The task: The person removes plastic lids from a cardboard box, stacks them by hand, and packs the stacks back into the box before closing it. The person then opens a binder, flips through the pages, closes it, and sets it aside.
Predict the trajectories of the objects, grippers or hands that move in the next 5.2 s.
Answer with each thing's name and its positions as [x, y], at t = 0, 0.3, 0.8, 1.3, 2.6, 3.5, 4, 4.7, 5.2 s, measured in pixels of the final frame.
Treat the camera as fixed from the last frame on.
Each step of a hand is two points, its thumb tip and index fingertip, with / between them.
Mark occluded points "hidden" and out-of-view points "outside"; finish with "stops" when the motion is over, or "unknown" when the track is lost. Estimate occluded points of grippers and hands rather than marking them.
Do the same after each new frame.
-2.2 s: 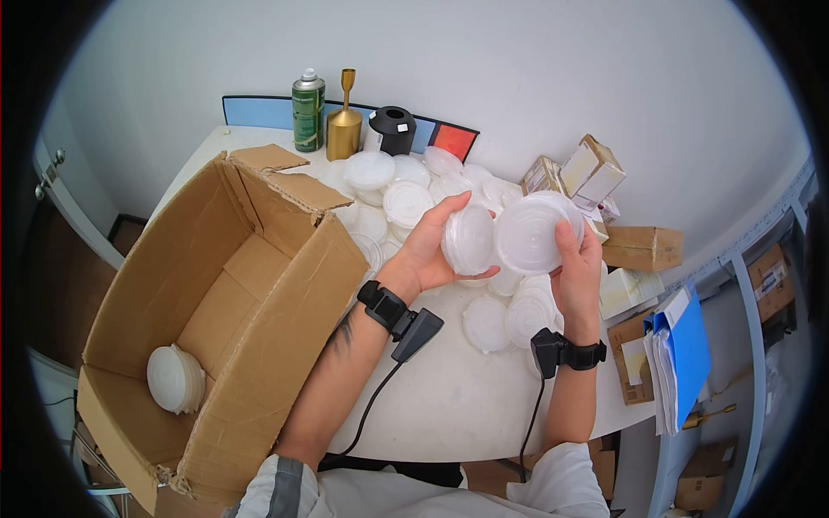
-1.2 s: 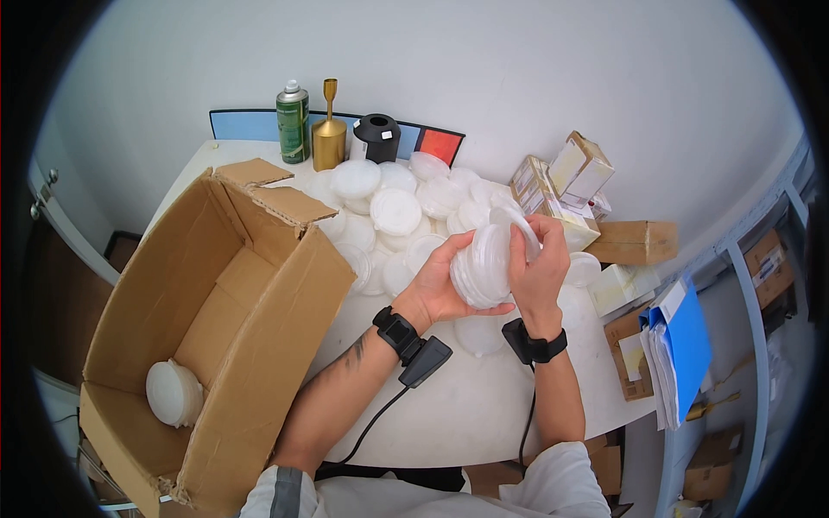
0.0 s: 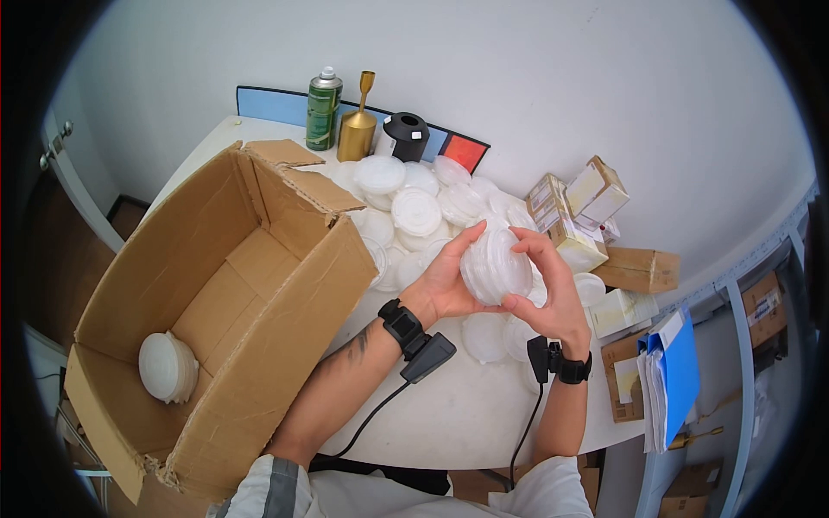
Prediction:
stack of white plastic lids: [496, 268] [495, 269] [489, 245] [158, 326] [139, 350] stops
translucent plastic lids: hidden hidden hidden hidden hidden hidden [438, 154] [448, 203] [481, 207]
left hand: [478, 218]/[516, 235] [477, 214]/[521, 237] [455, 194]/[513, 221] [405, 200]/[477, 228] [315, 248]/[349, 247] [391, 182]/[392, 194] [393, 192]/[387, 181] [412, 182]/[414, 195] [405, 165]/[449, 180]
right hand: [504, 298]/[516, 251] [496, 297]/[516, 246] [500, 280]/[515, 233] [190, 345]/[142, 275] [169, 381]/[128, 329] [392, 182]/[398, 156] [434, 176]/[433, 168] [441, 219]/[448, 194] [482, 193]/[490, 176]

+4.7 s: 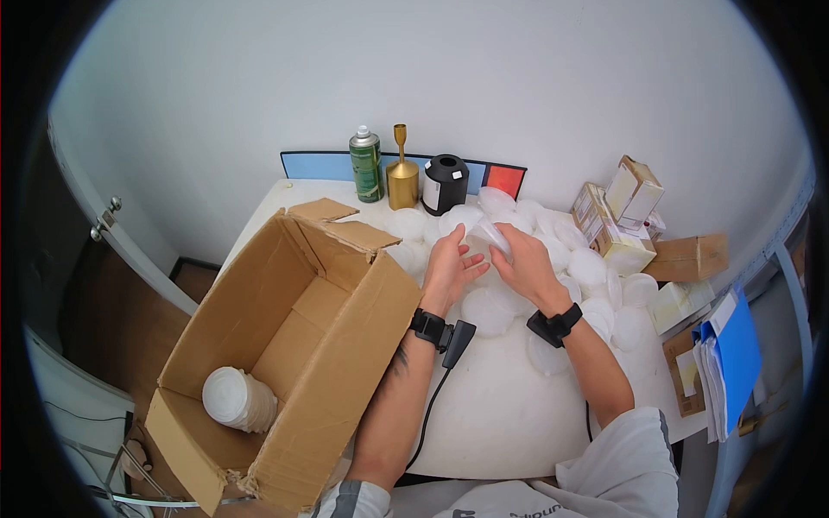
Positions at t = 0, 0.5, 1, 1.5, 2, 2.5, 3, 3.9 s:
stack of white plastic lids: [474, 249] [471, 249] [486, 260] [501, 247] [510, 249] [512, 258] [470, 229] [504, 248]
translucent plastic lids: [495, 237] [522, 240] [497, 261] [532, 253] [527, 250] [518, 258] hidden hidden
left hand: [460, 223]/[464, 232] [450, 212]/[491, 217] [468, 217]/[508, 229] [476, 211]/[517, 233] [493, 216]/[518, 217] [492, 218]/[525, 224] [438, 208]/[481, 201] [476, 216]/[514, 218]
right hand: [491, 253]/[493, 228] [519, 228]/[525, 210] [501, 261]/[512, 242] [522, 286]/[536, 246] [514, 282]/[541, 234] [501, 295]/[526, 243] [527, 309]/[522, 270] [506, 280]/[514, 243]

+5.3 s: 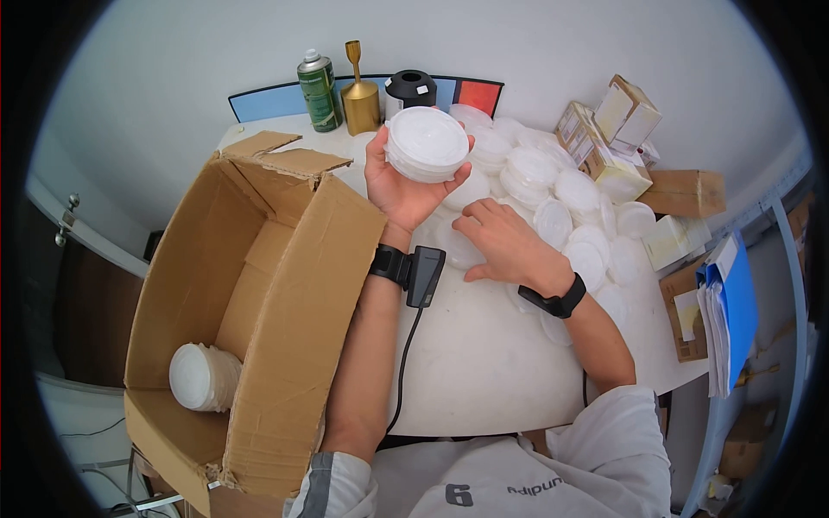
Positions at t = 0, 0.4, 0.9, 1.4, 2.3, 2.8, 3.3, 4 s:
stack of white plastic lids: [426, 144] [429, 151] [491, 184] [456, 152] [374, 138] [378, 141] [381, 142] [466, 166]
translucent plastic lid: [466, 243] [511, 205] [500, 177] hidden hidden hidden hidden hidden
translucent plastic lids: hidden hidden hidden hidden [446, 232] [447, 238] [454, 274] [480, 157]
left hand: [373, 127]/[430, 105] [390, 127]/[442, 116] [452, 142]/[506, 145] [410, 130]/[467, 123] [324, 130]/[383, 105] [326, 132]/[384, 107] [333, 131]/[387, 107] [434, 131]/[477, 131]
right hand: [470, 266]/[463, 228] [527, 206]/[513, 173] [506, 195]/[517, 156] [506, 192]/[518, 151] [474, 287]/[452, 252] [457, 268]/[454, 225] [475, 301]/[461, 257] [473, 212]/[492, 136]

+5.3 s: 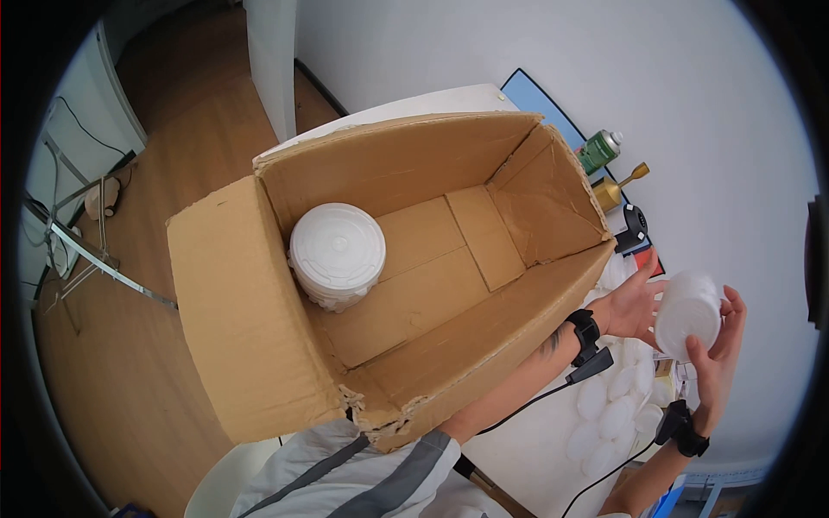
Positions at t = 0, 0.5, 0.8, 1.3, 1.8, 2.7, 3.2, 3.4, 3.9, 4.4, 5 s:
stack of white plastic lids: [688, 315] [452, 218] [432, 221] [409, 226] stops
stack of white plastic lids: hidden hidden hidden hidden hidden [589, 307] [590, 309] [625, 316] [651, 323] [651, 329] [654, 339]
translucent plastic lids: hidden hidden hidden hidden hidden [573, 347] [637, 348] [657, 339] [662, 329] hidden hidden
left hand: [653, 246]/[690, 292] [645, 278]/[665, 304] [644, 263]/[667, 287] [656, 276]/[654, 290] [601, 350]/[592, 340] [599, 303]/[593, 267] [591, 315]/[581, 283] [635, 320]/[626, 308] [663, 286]/[666, 301] [663, 283]/[670, 308] [671, 304]/[671, 320]
right hand: [693, 336]/[723, 283] [460, 212]/[464, 187] [429, 212]/[432, 221] [650, 96]/[619, 109] [566, 246]/[576, 216] [569, 366]/[595, 346] [634, 361]/[642, 348] [648, 349]/[669, 336] [647, 344]/[670, 329] [637, 352]/[667, 338] [633, 354]/[664, 340]

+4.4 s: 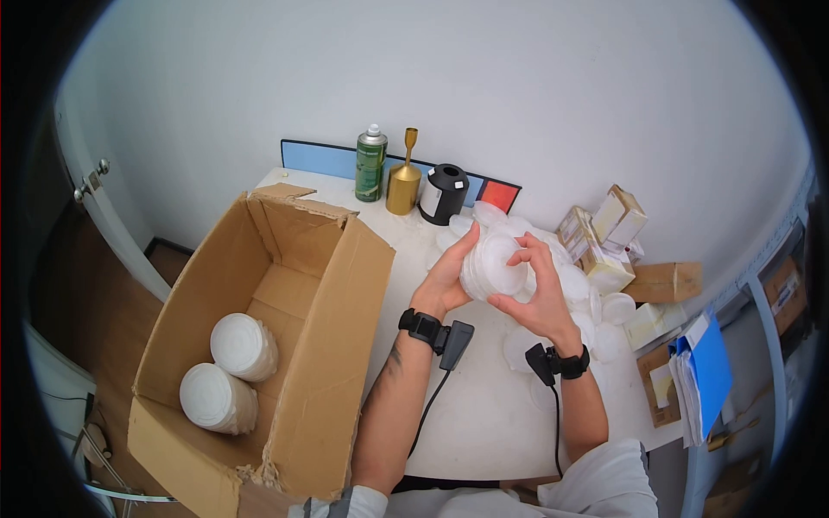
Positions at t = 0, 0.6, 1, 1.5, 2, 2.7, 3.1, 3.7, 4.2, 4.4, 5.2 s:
stack of white plastic lids: [494, 267] [512, 269] [468, 230] [420, 228] [460, 243] [426, 224] [454, 228] [451, 232] [382, 217] [246, 259] [263, 295]
translucent plastic lids: hidden hidden hidden [475, 221] [464, 235] hidden hidden hidden hidden hidden hidden
translucent plastic lids: hidden hidden hidden hidden hidden [469, 265] [458, 218] hidden hidden hidden hidden
left hand: [472, 220]/[507, 230] [494, 230]/[520, 237] [438, 213]/[472, 209] [387, 219]/[417, 209] [430, 220]/[464, 217] [389, 214]/[425, 205] [419, 215]/[451, 208] [413, 217]/[447, 208] [374, 223]/[437, 209] [380, 223]/[435, 210] [423, 216]/[448, 217]
right hand: [493, 298]/[513, 263] [501, 297]/[524, 261] [501, 223]/[505, 209] [484, 228]/[483, 220] [474, 227]/[474, 213] [474, 274]/[473, 255] [467, 220]/[478, 192] [464, 219]/[468, 201] [375, 228]/[384, 158] [224, 257]/[248, 225] [234, 222]/[255, 220]

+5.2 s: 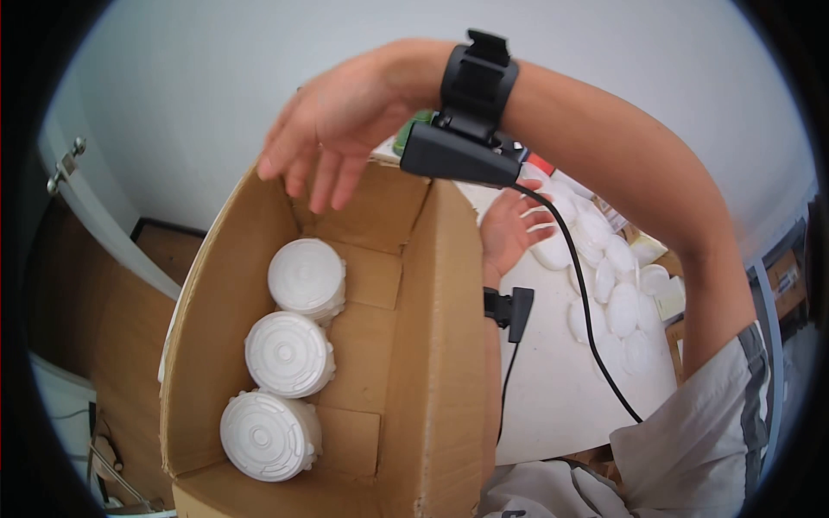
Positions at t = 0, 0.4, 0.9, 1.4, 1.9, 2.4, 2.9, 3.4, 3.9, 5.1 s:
stack of white plastic lids: hidden [521, 232] [528, 235] [564, 221] [553, 219] [551, 225] [546, 233] [534, 225] [546, 230] [524, 214]
translucent plastic lids: hidden [563, 251] [561, 244] [571, 203] hidden hidden hidden hidden hidden hidden
translucent plastic lid: hidden hidden hidden hidden hidden hidden hidden [586, 248] [575, 216] hidden
left hand: [512, 180]/[535, 183] [506, 203]/[495, 193] [529, 255]/[509, 215] [543, 191]/[557, 200] [526, 185]/[559, 188] [518, 188]/[557, 200] [518, 197]/[545, 207] [506, 192]/[538, 199] [525, 200]/[550, 203] [492, 191]/[519, 191]
right hand: [283, 184]/[302, 181] [556, 245]/[550, 213] [573, 257]/[562, 229] [595, 202]/[588, 186] [575, 217]/[573, 194] [556, 237]/[560, 199] [559, 236]/[561, 205] [589, 270]/[595, 246] [596, 211]/[591, 206] [588, 204]/[585, 190]

